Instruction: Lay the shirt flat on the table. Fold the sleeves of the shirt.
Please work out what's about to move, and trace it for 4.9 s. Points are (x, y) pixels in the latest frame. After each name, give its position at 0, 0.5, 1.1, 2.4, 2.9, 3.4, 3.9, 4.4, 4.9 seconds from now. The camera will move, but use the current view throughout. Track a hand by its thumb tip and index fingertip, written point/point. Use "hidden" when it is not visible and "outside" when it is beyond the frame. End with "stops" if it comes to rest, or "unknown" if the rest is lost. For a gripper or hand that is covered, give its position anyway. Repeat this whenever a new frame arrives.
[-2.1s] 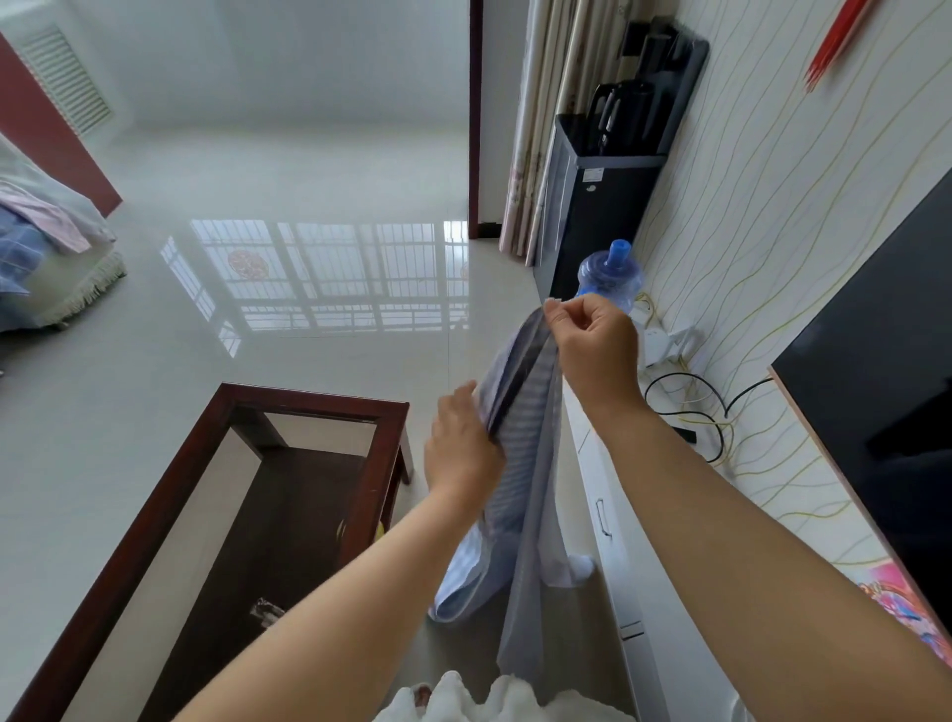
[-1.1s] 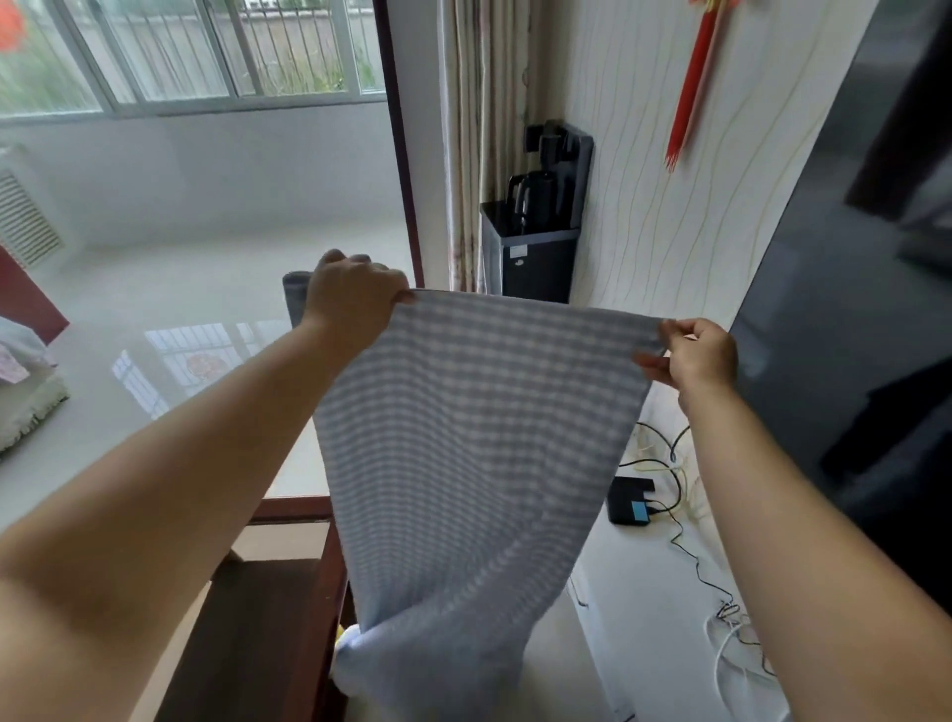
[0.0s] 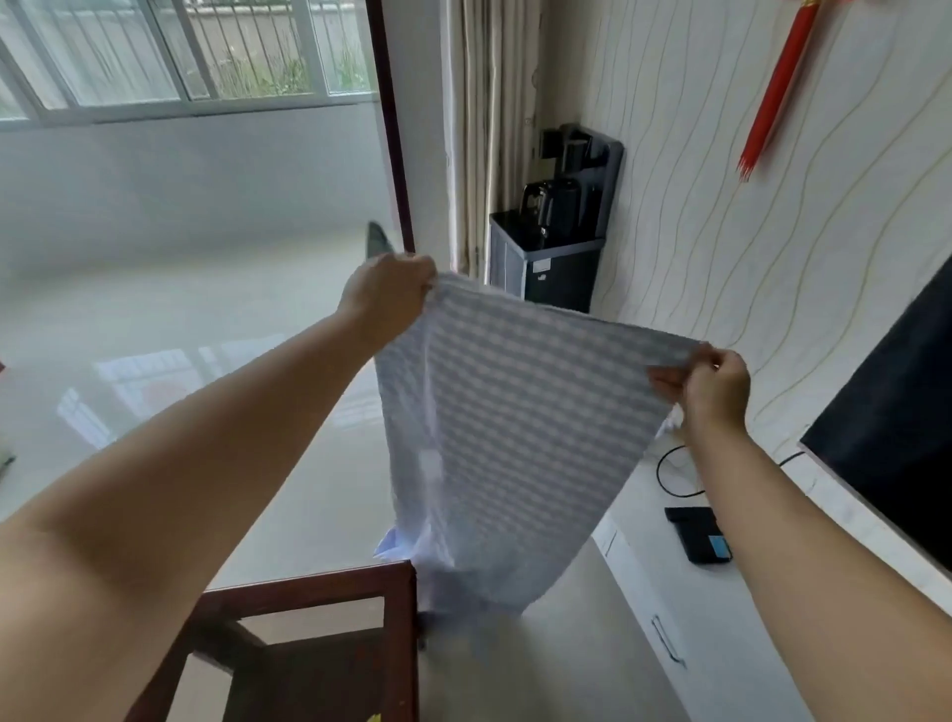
light blue checkered cloth: (503, 435) (409, 405) (276, 459) outside outside outside outside outside outside
left hand: (424, 272)/(419, 276) (291, 266)/(299, 270) (109, 396)/(104, 404) unknown
right hand: (695, 349)/(682, 354) (538, 316)/(531, 322) (409, 379)/(402, 385) outside outside outside outside outside outside

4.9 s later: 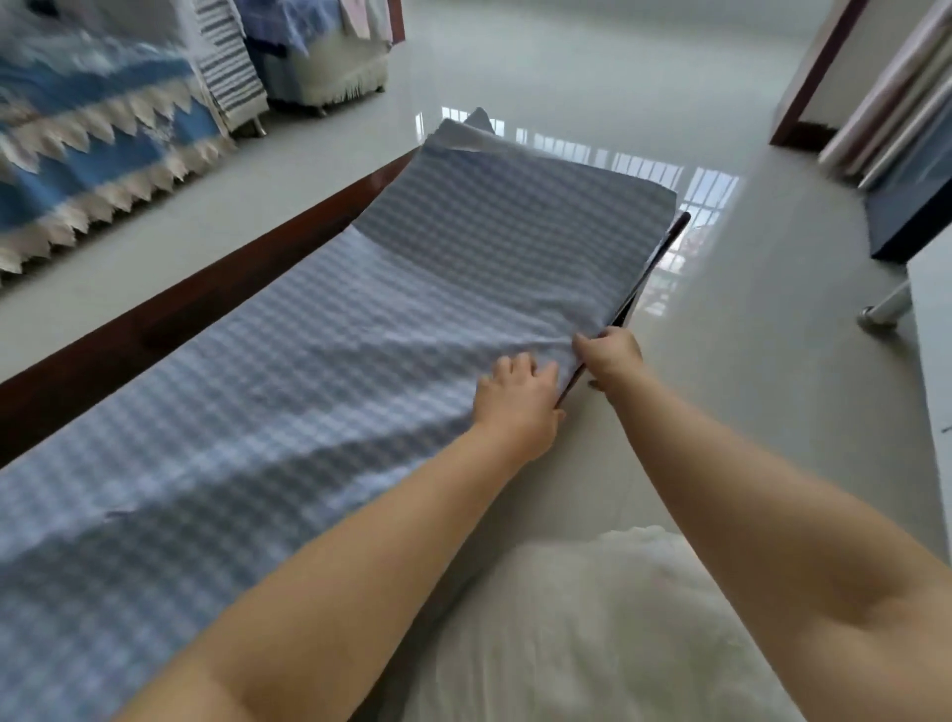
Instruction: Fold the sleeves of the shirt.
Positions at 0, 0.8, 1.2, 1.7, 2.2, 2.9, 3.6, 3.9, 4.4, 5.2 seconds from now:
light blue checkered cloth: (350, 380) (316, 394) (308, 399) (273, 450) (256, 468) (261, 435) (363, 371) (381, 361) (382, 343) (394, 355)
left hand: (557, 406)/(544, 365) (496, 404)/(488, 350) (414, 358)/(421, 361) (461, 520)/(420, 440) (342, 591)/(350, 527) (370, 369)/(320, 331) (522, 346)/(512, 325) (509, 337)/(488, 303) (483, 298)/(479, 299) (542, 335)/(526, 308)
right hand: (572, 338)/(578, 348) (533, 298)/(529, 239) (572, 278)/(593, 287) (469, 376)/(514, 386) (456, 476)/(467, 485) (387, 329)/(395, 282) (639, 299)/(636, 300) (632, 216)/(638, 227) (604, 230)/(615, 242) (657, 230)/(681, 215)

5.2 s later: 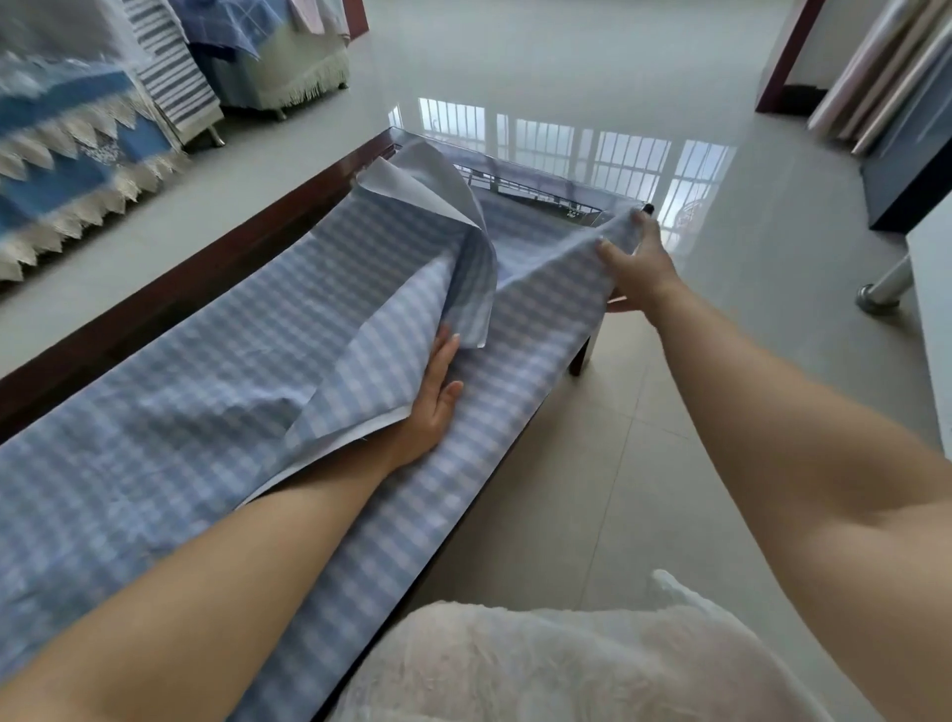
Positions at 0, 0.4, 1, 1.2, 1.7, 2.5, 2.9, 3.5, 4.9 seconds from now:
light blue checkered cloth: (305, 402) (317, 400) (332, 396) (310, 399) (293, 419) (276, 398) (287, 395) (278, 397) (335, 406)
left hand: (467, 372)/(455, 336) (514, 383)/(523, 353) (517, 374)/(501, 331) (465, 368)/(502, 322) (280, 284)/(275, 284) (395, 339)/(390, 310) (427, 326)/(408, 300) (405, 320)/(401, 312) (450, 106)/(459, 125)
right hand: (600, 234)/(631, 213) (600, 224)/(597, 233) (624, 287)/(620, 286) (549, 294)/(557, 283) (436, 360)/(438, 326) (503, 275)/(525, 251) (543, 259)/(599, 240) (440, 276)/(449, 250) (471, 244)/(463, 273)

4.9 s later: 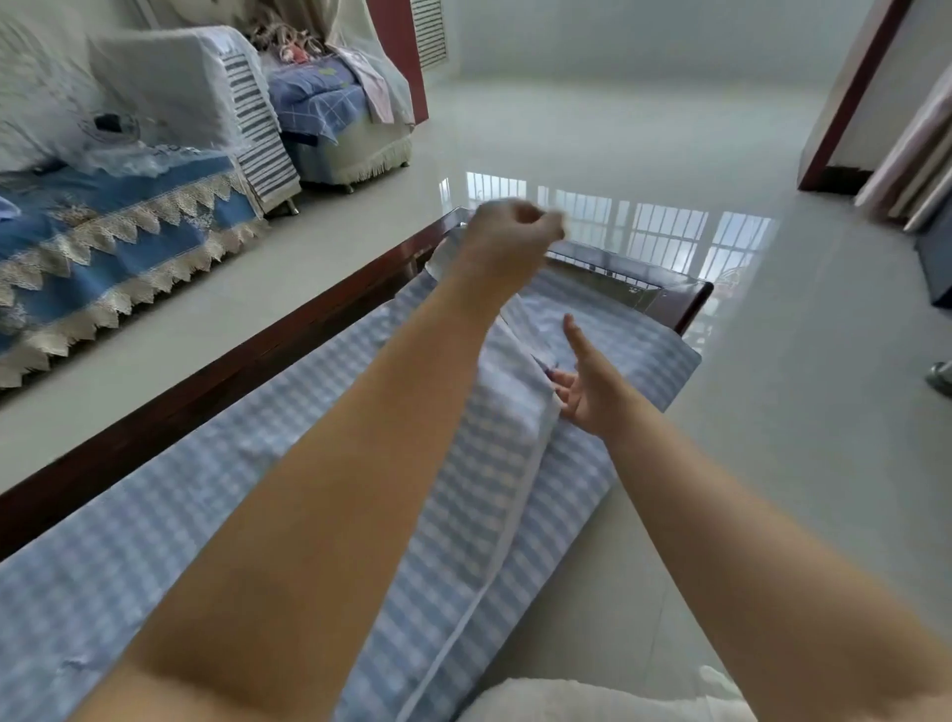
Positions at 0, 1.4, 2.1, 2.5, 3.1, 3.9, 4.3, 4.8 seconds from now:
light blue checkered cloth: (424, 469) (350, 481) (386, 472) (398, 444) (392, 431) (369, 507) (305, 538) (316, 557)
left hand: (558, 214)/(562, 228) (469, 427)/(457, 393) (410, 370)/(388, 358) (418, 354)/(396, 327) (407, 316)/(380, 306) (397, 427)/(427, 405) (398, 443)/(413, 433) (423, 480)/(424, 464)
right hand: (553, 321)/(540, 347) (631, 394)/(672, 371) (570, 404)/(558, 352) (425, 356)/(421, 323) (451, 337)/(463, 312) (640, 360)/(644, 356) (592, 422)/(571, 414) (517, 433)/(529, 366)

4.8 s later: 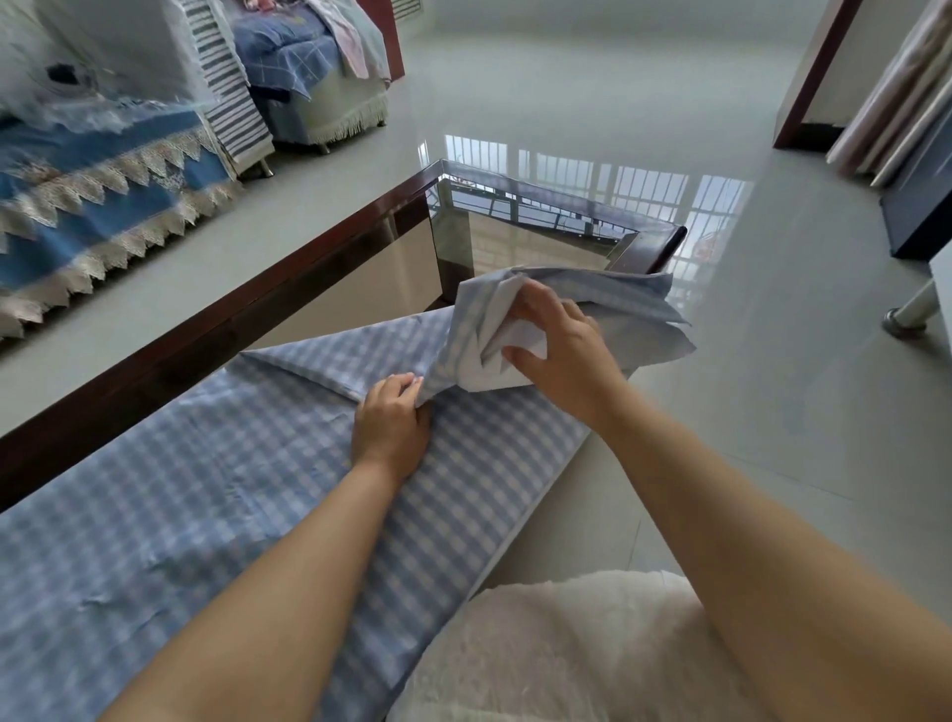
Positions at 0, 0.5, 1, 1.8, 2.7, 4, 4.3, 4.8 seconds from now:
light blue checkered cloth: (320, 469) (314, 474) (309, 477) (314, 480) (305, 485) (304, 494) (311, 486) (315, 480)
left hand: (415, 406)/(416, 394) (414, 400)/(420, 383) (411, 397)/(419, 382) (415, 401)/(419, 384) (411, 398)/(418, 378) (415, 404)/(422, 388) (427, 410)/(428, 389) (416, 411)/(429, 380)
right hand: (502, 350)/(512, 288) (516, 364)/(509, 348) (510, 374)/(542, 375) (573, 390)/(563, 433) (450, 456)/(462, 434) (531, 407)/(562, 424) (541, 402)/(579, 434) (577, 439)/(588, 448)

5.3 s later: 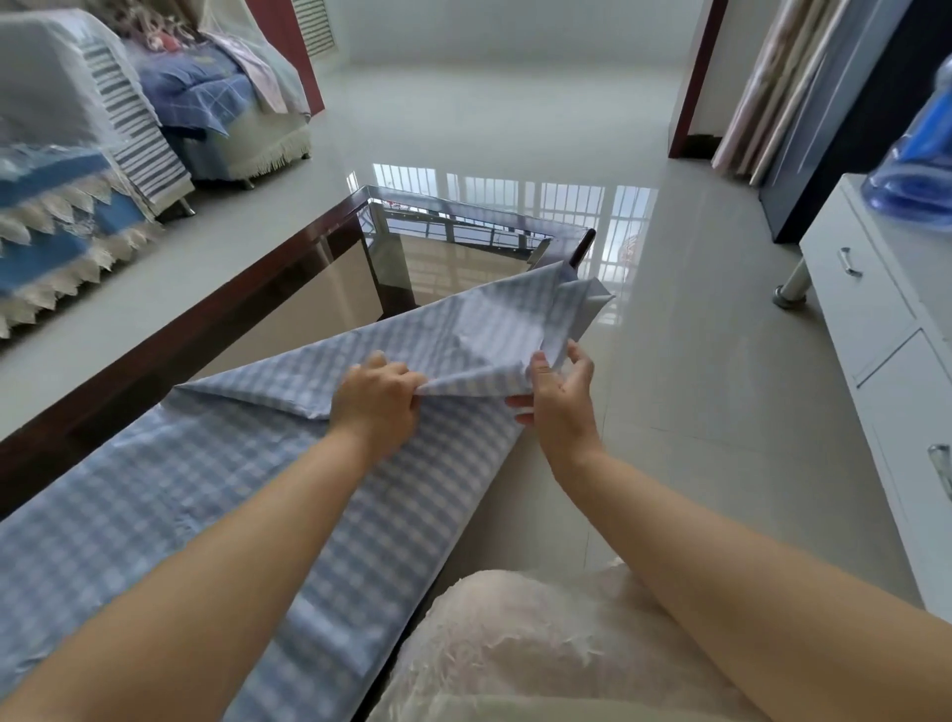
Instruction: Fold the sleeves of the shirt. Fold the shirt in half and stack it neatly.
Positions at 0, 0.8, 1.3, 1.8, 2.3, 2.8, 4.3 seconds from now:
light blue checkered cloth: (283, 454) (319, 397) (320, 411) (115, 562) (54, 714) outside (200, 534)
left hand: (411, 389)/(415, 390) (453, 345)/(440, 322) (487, 386)/(469, 350) (265, 424)/(325, 419) outside outside (256, 524)/(220, 504)
right hand: (536, 352)/(556, 342) (503, 323)/(558, 319) (546, 315)/(538, 322) (311, 349)/(313, 372) outside (202, 662)/(219, 626) (322, 488)/(329, 441)

